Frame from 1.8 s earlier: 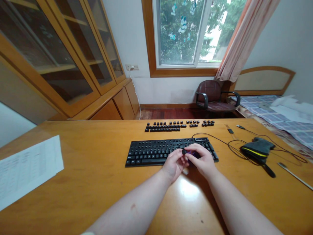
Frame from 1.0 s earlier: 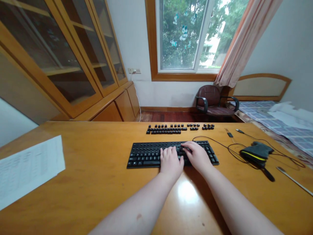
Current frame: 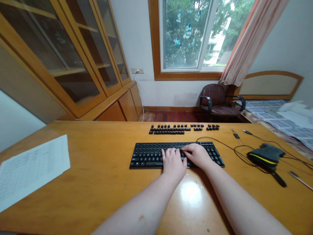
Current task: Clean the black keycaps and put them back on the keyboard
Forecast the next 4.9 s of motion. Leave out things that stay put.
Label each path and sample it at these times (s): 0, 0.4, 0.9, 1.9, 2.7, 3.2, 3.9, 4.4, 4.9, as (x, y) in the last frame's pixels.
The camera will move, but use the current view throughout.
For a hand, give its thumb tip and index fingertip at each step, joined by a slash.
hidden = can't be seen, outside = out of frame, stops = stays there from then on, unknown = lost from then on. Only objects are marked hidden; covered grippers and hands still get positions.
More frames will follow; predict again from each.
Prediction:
black keyboard: (177, 155) (177, 155) (177, 155) (183, 153) (193, 151) stops
purple cloth: hidden hidden hidden hidden hidden hidden (217, 154) (211, 152) hidden
black keycap: (183, 133) (183, 133) (183, 133) (183, 133) (183, 133) (184, 132) (187, 138) (188, 153) (185, 150)
left hand: (185, 158)/(180, 151) (184, 159)/(180, 150) (184, 159)/(181, 150) (188, 162)/(182, 150) (186, 161)/(182, 150) (186, 162)/(183, 151) (187, 155)/(187, 149) (187, 152)/(187, 153) (185, 151)/(184, 149)
right hand: (184, 151)/(181, 151) (185, 152)/(180, 152) (184, 154)/(180, 154) (191, 149)/(187, 148) (193, 133)/(192, 132) (184, 134)/(183, 131) (188, 140)/(188, 137) (191, 156)/(188, 152) unknown

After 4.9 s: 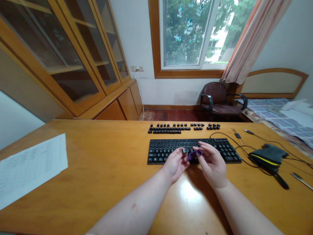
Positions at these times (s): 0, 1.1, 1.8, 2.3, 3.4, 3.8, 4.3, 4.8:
purple cloth: hidden (211, 159) (194, 158) (192, 158) (191, 155) (190, 156) (192, 161) (191, 160)
left hand: (185, 151)/(183, 150) (188, 153)/(188, 153) (188, 154)/(189, 155) (188, 154)/(190, 154) (187, 153)/(187, 152) stops

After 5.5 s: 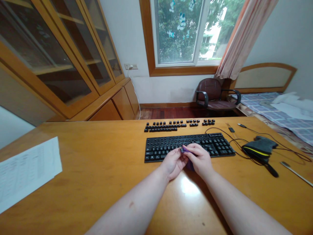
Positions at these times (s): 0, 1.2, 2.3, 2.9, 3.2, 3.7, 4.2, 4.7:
purple cloth: (189, 159) (197, 161) stops
black keycap: (182, 150) (194, 140) (189, 143) (189, 143) (189, 144) hidden hidden hidden
left hand: (183, 150)/(184, 149) (182, 149)/(185, 147) (181, 147)/(185, 148) (181, 148)/(185, 148) (181, 148)/(185, 148) (180, 148)/(180, 154) (177, 147)/(175, 155) (177, 147)/(176, 154)
right hand: (186, 152)/(183, 148) (195, 143)/(193, 140) (192, 144)/(188, 143) (191, 145)/(188, 145) (191, 146)/(188, 145) (193, 139)/(190, 135) (176, 129)/(177, 127) (177, 130)/(179, 129)

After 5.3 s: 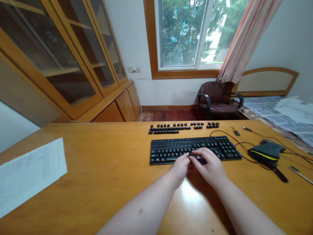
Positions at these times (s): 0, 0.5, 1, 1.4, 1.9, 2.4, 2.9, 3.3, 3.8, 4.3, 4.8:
purple cloth: (201, 161) (201, 161) (205, 161) (201, 160) (203, 161) (198, 159) (191, 157) (193, 160) (203, 161) (192, 153) (195, 154)
left hand: (194, 157)/(194, 158) (192, 153)/(192, 158) (187, 150)/(187, 157) (186, 150)/(187, 158) (186, 150)/(189, 158) (188, 151)/(192, 155) (195, 157)/(195, 159) (193, 156)/(197, 162) (190, 152)/(190, 158) (190, 153)/(195, 157) (189, 152)/(193, 155)
right hand: (194, 158)/(194, 156) (196, 159)/(196, 157) (205, 156)/(203, 153) (203, 150)/(198, 144) (208, 149)/(205, 142) (199, 156)/(195, 146) (190, 159)/(188, 153) (191, 161)/(189, 155) (197, 150)/(196, 147) (190, 159)/(186, 155) (190, 158)/(187, 149)

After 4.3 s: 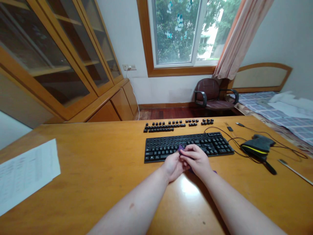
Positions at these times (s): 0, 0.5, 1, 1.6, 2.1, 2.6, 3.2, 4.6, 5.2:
purple cloth: (182, 149) (185, 150) (188, 155) (189, 157) (189, 153) (201, 170) stops
black keycap: (182, 151) (181, 151) hidden hidden (181, 150) (181, 150) (192, 142) (185, 142) (186, 143)
left hand: (183, 150)/(188, 154) (182, 149)/(186, 151) (185, 154)/(186, 158) (186, 156)/(190, 158) (182, 149)/(186, 151) (182, 148)/(182, 153) (181, 151)/(183, 154) (185, 158)/(188, 152) (184, 158)/(187, 152)
right hand: (183, 156)/(179, 152) (183, 154)/(180, 146) (181, 158)/(179, 153) (181, 160)/(179, 155) (184, 153)/(182, 149) (193, 149)/(190, 147) (193, 146)/(191, 143) (188, 145)/(184, 144) (188, 145)/(184, 145)

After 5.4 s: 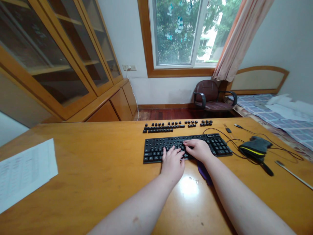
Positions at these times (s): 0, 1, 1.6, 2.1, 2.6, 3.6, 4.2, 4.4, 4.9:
purple cloth: (204, 173) (204, 173) (204, 173) (204, 173) (204, 173) (196, 158) (186, 154) (185, 155) (188, 154)
black keycap: (172, 131) (172, 131) (172, 131) (172, 130) (183, 148) (182, 151) stops
right hand: (187, 146)/(183, 145) (194, 137)/(191, 134) (173, 130)/(173, 128) (174, 131)/(172, 129) (186, 149)/(184, 144) (199, 147)/(199, 138) (184, 156)/(180, 150) (184, 157)/(180, 154) (186, 154)/(183, 153)

